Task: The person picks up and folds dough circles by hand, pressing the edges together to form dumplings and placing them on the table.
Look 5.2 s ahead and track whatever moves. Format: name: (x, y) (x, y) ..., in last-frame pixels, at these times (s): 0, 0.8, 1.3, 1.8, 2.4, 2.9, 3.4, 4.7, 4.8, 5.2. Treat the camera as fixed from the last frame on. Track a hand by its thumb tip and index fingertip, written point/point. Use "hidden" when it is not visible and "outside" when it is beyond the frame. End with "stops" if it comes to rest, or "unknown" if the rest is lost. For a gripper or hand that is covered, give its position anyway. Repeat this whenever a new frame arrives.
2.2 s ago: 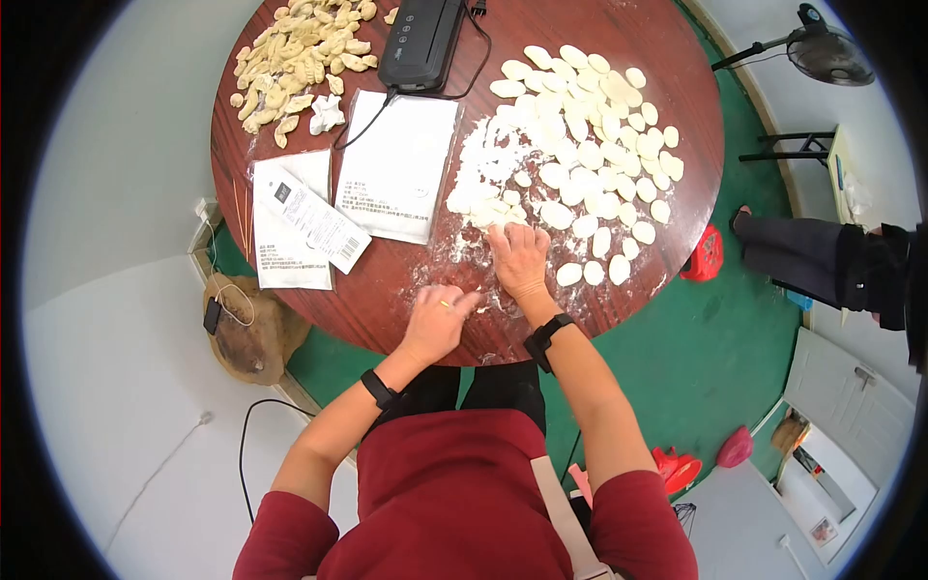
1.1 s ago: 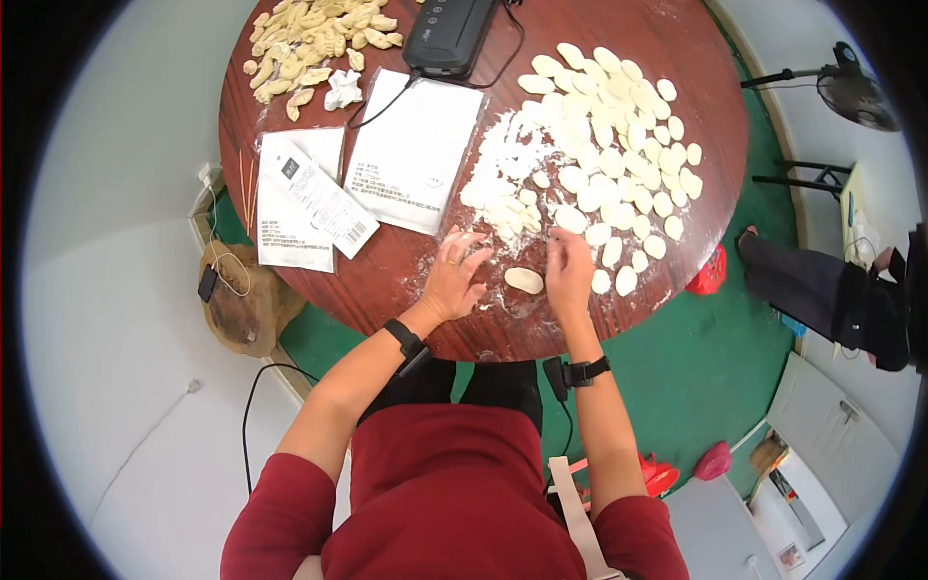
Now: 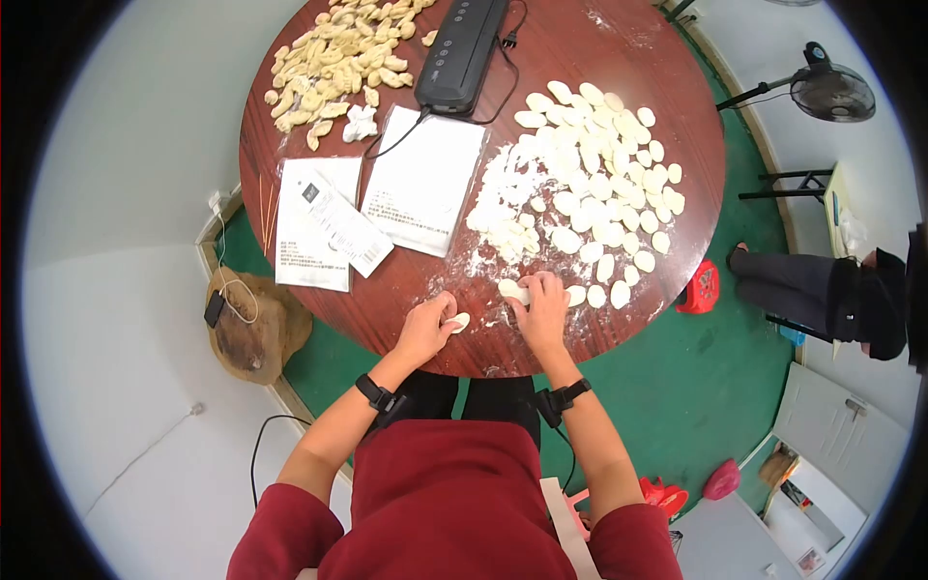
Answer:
pale dough piece: (458, 322) hidden hidden (512, 293) (495, 297) (489, 294) (483, 288) (531, 233) (536, 208) (603, 122)
pale dough piece: (512, 291) hidden hidden hidden (541, 302) (537, 327) (535, 318) (575, 295) stops
left hand: (455, 323)/(451, 310) (528, 257)/(541, 232) (544, 275)/(551, 235) (506, 272)/(511, 258) (492, 295)/(490, 279) (486, 277)/(489, 276) (477, 276)/(478, 277) (521, 236)/(511, 231) (509, 239)/(500, 237) (445, 292)/(443, 292)
right hand: (512, 300)/(523, 283) (540, 267)/(559, 246) (538, 267)/(554, 241) (573, 257)/(580, 246) (562, 260)/(555, 260) (494, 281)/(497, 288) (537, 326)/(538, 306) (537, 233)/(535, 236) (541, 209)/(539, 212) (607, 123)/(605, 129)

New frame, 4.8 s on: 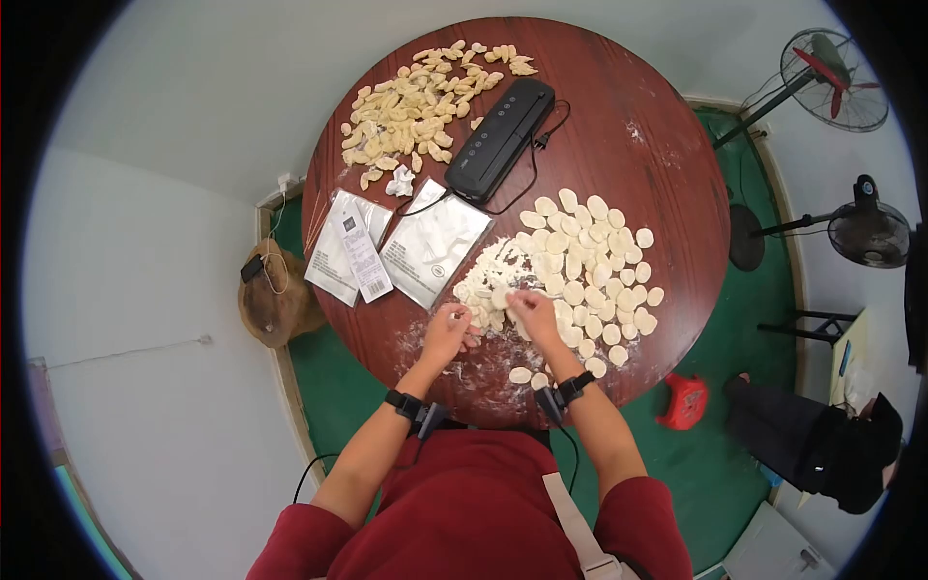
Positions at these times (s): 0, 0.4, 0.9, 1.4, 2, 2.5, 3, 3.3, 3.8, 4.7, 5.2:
pale dough piece: (502, 297) (585, 239) (655, 270) (664, 267) stops
pale dough piece: hidden hidden hidden hidden hidden (504, 341) (491, 366) (485, 367) hidden hidden hidden
left hand: (469, 314)/(467, 310) (412, 336)/(413, 335) (435, 330)/(437, 330) (435, 333)/(436, 333) (456, 300)/(462, 284) (450, 339)/(454, 325) (449, 354)/(455, 345) (446, 357)/(446, 342) (482, 340)/(486, 312) (489, 347)/(493, 313) (473, 343)/(479, 316)
right hand: (507, 298)/(509, 300) (592, 240)/(591, 244) (661, 262)/(662, 264) (659, 277)/(660, 273) (507, 303)/(502, 289) (504, 347)/(504, 332) (489, 371)/(490, 359) (504, 356)/(505, 351) (497, 331)/(518, 318) (495, 326)/(518, 311) (507, 341)/(517, 328)

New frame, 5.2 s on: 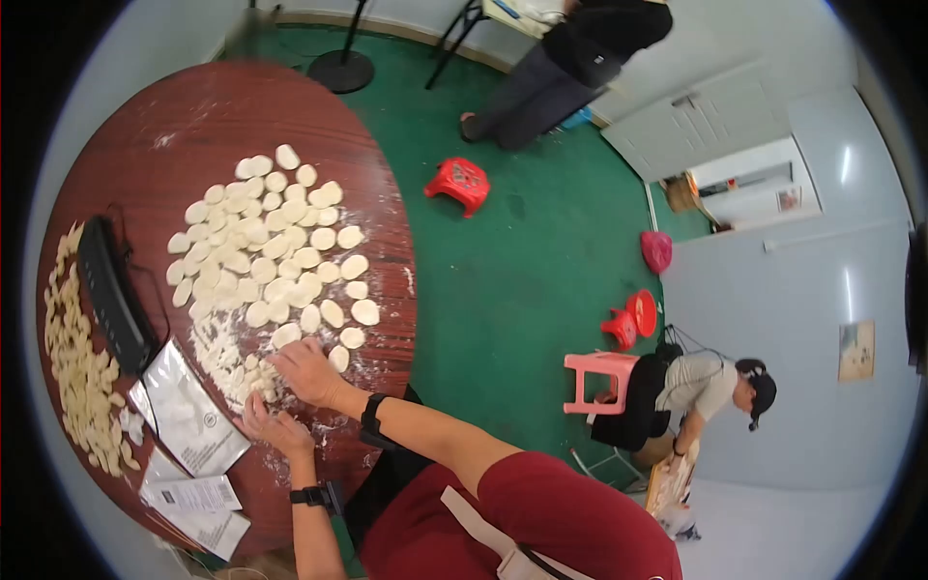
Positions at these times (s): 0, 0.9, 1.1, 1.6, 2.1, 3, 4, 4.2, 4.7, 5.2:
pale dough piece: hidden (289, 430) (278, 453) (288, 435) hidden hidden hidden hidden (279, 452) hidden
pale dough piece: hidden hidden (293, 440) (306, 409) hidden hidden hidden hidden (310, 396) (310, 396)
left hand: (281, 409)/(254, 392) (293, 434)/(289, 436) (284, 457)/(278, 458) (294, 442)/(286, 441) (259, 414)/(247, 415) (270, 393)/(233, 388) (252, 425)/(250, 422) (258, 426)/(257, 428) (233, 452)/(243, 440) (229, 477)/(247, 471)
right hand: (286, 368)/(273, 352) (279, 371)/(277, 367) (295, 432)/(285, 416) (305, 413)/(302, 407) (275, 383)/(261, 364) (276, 391)/(260, 360) (282, 363)/(287, 371) (284, 364)/(289, 371) (290, 440)/(283, 432) (285, 458)/(277, 450)

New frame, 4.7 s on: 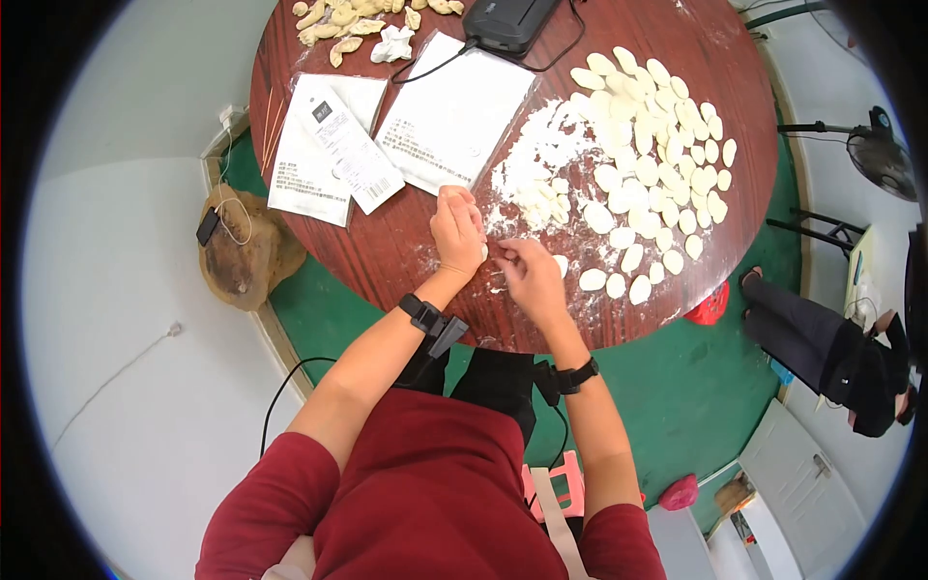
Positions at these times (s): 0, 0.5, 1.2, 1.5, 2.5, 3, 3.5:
left hand: (457, 193)/(473, 201) (425, 196)/(440, 217) (531, 221)/(539, 189) (549, 232)/(557, 189) (528, 211)/(536, 179) (485, 183)/(509, 197) (487, 212)/(487, 213)
right hand: (500, 261)/(506, 249) (473, 259)/(480, 247) (580, 256)/(582, 253) (586, 244)/(597, 230) (603, 220)/(610, 208) (556, 271)/(571, 263) (589, 244)/(596, 241)

